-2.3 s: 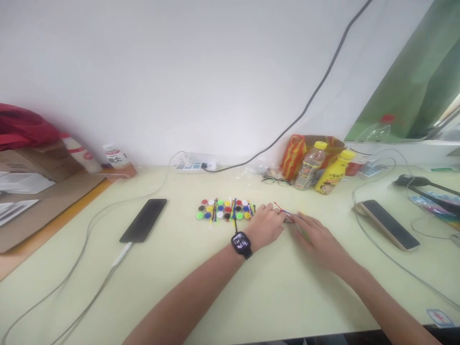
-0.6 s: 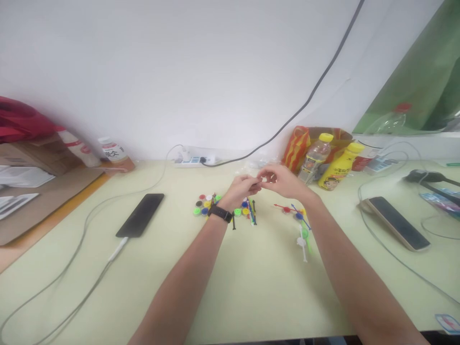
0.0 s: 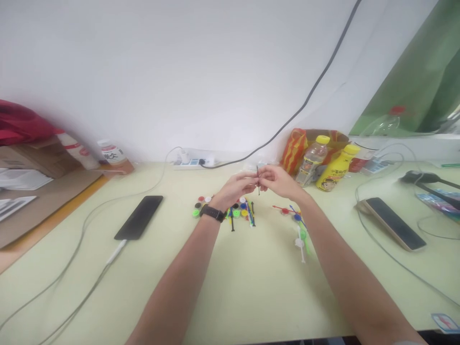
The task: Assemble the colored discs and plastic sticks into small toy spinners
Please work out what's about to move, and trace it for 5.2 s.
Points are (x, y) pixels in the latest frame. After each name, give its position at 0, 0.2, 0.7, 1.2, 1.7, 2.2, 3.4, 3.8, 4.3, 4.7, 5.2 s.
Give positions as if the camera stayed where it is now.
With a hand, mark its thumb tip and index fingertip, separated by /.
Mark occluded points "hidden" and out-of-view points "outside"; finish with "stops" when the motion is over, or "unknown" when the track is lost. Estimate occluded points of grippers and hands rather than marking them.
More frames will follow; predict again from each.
red disc: (285, 211) (285, 211) (285, 211) (285, 211) (273, 192) (270, 186) (267, 203) stops
blue disc: (297, 218) (297, 218) (297, 218) (297, 218) (297, 218) (297, 218) (297, 215) (281, 191) (272, 205) (265, 212) (263, 210)
yellow disc: (302, 212) (302, 212) (302, 212) (302, 212) (302, 212) (302, 212) (302, 212) (302, 212) (302, 212) (302, 212) (299, 192)
black disc: (257, 178) (258, 179) (257, 182) (260, 206) hidden hidden hidden (260, 203) stops
black plastic stick: (258, 180) (259, 182) (259, 179) (275, 202) (279, 204) stops
red plastic stick: (282, 209) (282, 209) (282, 209) (282, 209) (273, 190) (271, 185) (280, 202) stops
blue plastic stick: (298, 217) (298, 217) (298, 217) (298, 217) (298, 217) (298, 217) (300, 216) (282, 194) (280, 191) (285, 203) (285, 203)
yellow plastic stick: hidden hidden hidden hidden hidden hidden hidden (304, 214) (304, 214) (304, 214) (298, 190)
left hand: (260, 181)/(259, 178) (262, 182)/(260, 182) (264, 187)/(258, 187) (263, 211)/(265, 208) (278, 198)/(273, 188) (276, 194)/(269, 194) (268, 205)/(266, 203) (269, 195)/(269, 189) (271, 210)/(272, 208) (262, 215)/(268, 215) (272, 202)/(273, 195)
right hand: (258, 183)/(258, 179) (259, 184)/(258, 181) (262, 185)/(260, 185) (277, 204)/(278, 203) (268, 190)/(270, 191) (273, 189)/(270, 189) (300, 221)/(300, 215) (285, 197)/(282, 196) (280, 194)/(277, 195) (294, 206)/(302, 202) (295, 196)/(298, 195)

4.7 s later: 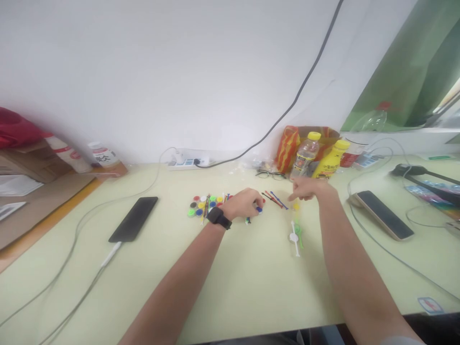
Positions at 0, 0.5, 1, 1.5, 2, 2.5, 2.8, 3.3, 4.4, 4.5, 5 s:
green disc: (298, 229) (298, 229) (298, 229) (298, 229) (298, 229) (298, 229) (298, 229) (298, 229) (269, 201) stops
white disc: (293, 237) (293, 237) (293, 237) (293, 237) (293, 237) (279, 211) (270, 196) (258, 213) hidden hidden hidden
yellow disc: (295, 206) (291, 188) (267, 182) (257, 202) (263, 208) stops
green plastic stick: (301, 238) (301, 238) (301, 238) (301, 238) (301, 238) (301, 238) (301, 238) (301, 238) (267, 203) stops
white plastic stick: (295, 241) (295, 241) (295, 241) (295, 241) (295, 241) (282, 214) (274, 197) (274, 194) hidden hidden hidden
yellow plastic stick: (298, 209) (290, 186) (269, 174) (291, 186) hidden hidden hidden hidden hidden hidden hidden
left hand: (257, 212)/(263, 212) (265, 199)/(266, 192) (271, 195)/(267, 194) (266, 210)/(267, 198) (260, 210)/(261, 201) (267, 203)/(271, 193) (267, 194)/(271, 187) (261, 219)/(266, 217) (272, 216)/(273, 204) (273, 214)/(275, 199) (265, 206)/(270, 203)
right hand: (288, 202)/(296, 198) (288, 192)/(291, 191) (274, 186)/(271, 187) (288, 194)/(291, 193) (293, 224)/(302, 232) (288, 227)/(282, 228) (275, 202)/(276, 200) (270, 198)/(268, 198) (271, 204)/(261, 200) (270, 206)/(259, 199) (269, 205)/(262, 193)

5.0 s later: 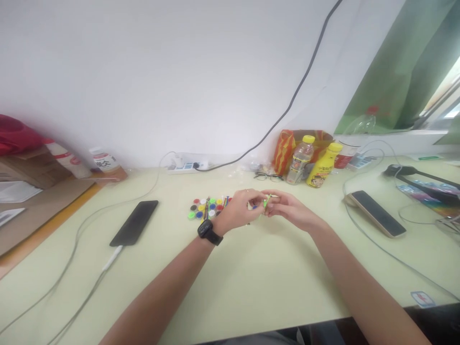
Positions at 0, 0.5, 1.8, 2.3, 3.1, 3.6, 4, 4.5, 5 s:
green disc: (265, 203) (265, 206) (264, 218) (264, 218) (263, 212) stops
white disc: hidden hidden (254, 216) (255, 217) (255, 216) (256, 219) (256, 222) (257, 229) (257, 229)
black plastic stick: hidden hidden (273, 201) hidden hidden (273, 208) (272, 208) (270, 208) (267, 209)
red plastic stick: hidden hidden (275, 199) (271, 195) hidden hidden (273, 209) hidden hidden
blue plastic stick: hidden hidden (278, 202) hidden hidden (276, 209) (275, 214) (272, 212) (269, 211)
left hand: (264, 207)/(270, 204) (266, 210)/(266, 207) (255, 218)/(257, 214) (265, 223)/(268, 212) (265, 217)/(267, 208) (283, 237)/(281, 230) (270, 219)/(272, 214) (256, 216)/(251, 200) (257, 225)/(250, 199)
right hand: (268, 205)/(261, 195) (267, 208)/(264, 206) (270, 204)/(270, 195) (269, 206)/(263, 202) (274, 211)/(268, 208) (278, 206)/(275, 207) (270, 204)/(269, 204) (267, 207)/(264, 208) (266, 223)/(266, 210)

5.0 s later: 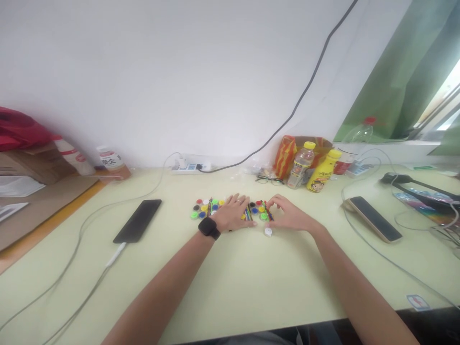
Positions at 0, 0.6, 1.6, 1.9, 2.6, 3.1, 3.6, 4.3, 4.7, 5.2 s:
white disc: (268, 231) (260, 219) (255, 216) stops
cluster of colored discs and sticks: (201, 208) (201, 208) (206, 209) (211, 211) (212, 212) (204, 208) (204, 208) (214, 210) stops
left hand: (259, 226)/(252, 201) (223, 186)/(222, 182) (212, 207)/(215, 195) (221, 213)/(224, 201) (217, 212)/(220, 200) (247, 222)/(248, 203) (241, 209)/(241, 193) (222, 206)/(220, 196) (226, 208)/(226, 198) (226, 210)/(228, 199)
right hand: (267, 225)/(268, 212) (258, 222)/(259, 205) (258, 215)/(254, 204) (258, 213)/(255, 203) (257, 213)/(252, 202) (254, 214)/(249, 201) (253, 210)/(250, 196) (254, 209)/(252, 197) (253, 210)/(248, 200) (254, 210)/(249, 199)

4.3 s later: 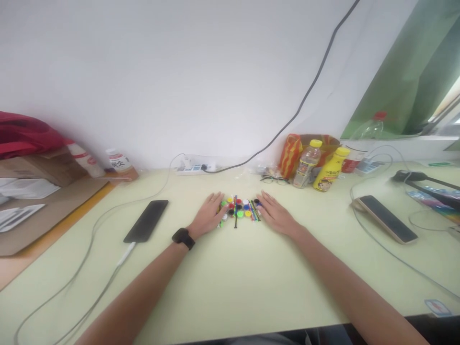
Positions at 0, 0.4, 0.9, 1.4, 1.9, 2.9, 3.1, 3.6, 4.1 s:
left hand: (227, 206)/(225, 196) (231, 207)/(231, 197) (231, 210)/(232, 198) (224, 202)/(226, 196) (193, 189)/(198, 192) (184, 186)/(190, 185) (181, 183)/(196, 183) (195, 192)/(196, 187) (201, 195)/(202, 190)
right hand: (259, 208)/(256, 196) (259, 210)/(252, 200) (259, 209)/(254, 198) (269, 205)/(270, 195) (283, 192)/(279, 190) (293, 200)/(294, 196) (287, 196)/(287, 193) (289, 191)/(281, 198) (272, 212)/(270, 213)

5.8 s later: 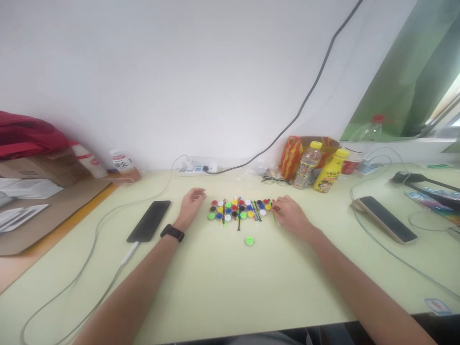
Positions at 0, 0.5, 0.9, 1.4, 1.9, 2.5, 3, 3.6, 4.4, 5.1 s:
green plastic stick: (275, 215) (274, 212) (275, 210) (251, 227) (250, 236) (254, 239) stops
left hand: (206, 195)/(205, 191) (205, 194)/(204, 190) (224, 206)/(226, 199) (248, 230)/(252, 228) (244, 240)/(245, 241) (249, 250)/(252, 246) (252, 252)/(256, 241) (238, 229)/(246, 220) (227, 213)/(230, 210) (228, 211)/(231, 212)
right hand: (275, 210)/(275, 215) (275, 210)/(276, 213) (274, 208)/(276, 210) (254, 237)/(255, 230) (256, 242)/(259, 243) (257, 242)/(257, 244) (257, 237)/(256, 233) (288, 209)/(289, 225) (281, 209)/(279, 210) (279, 212)/(276, 212)

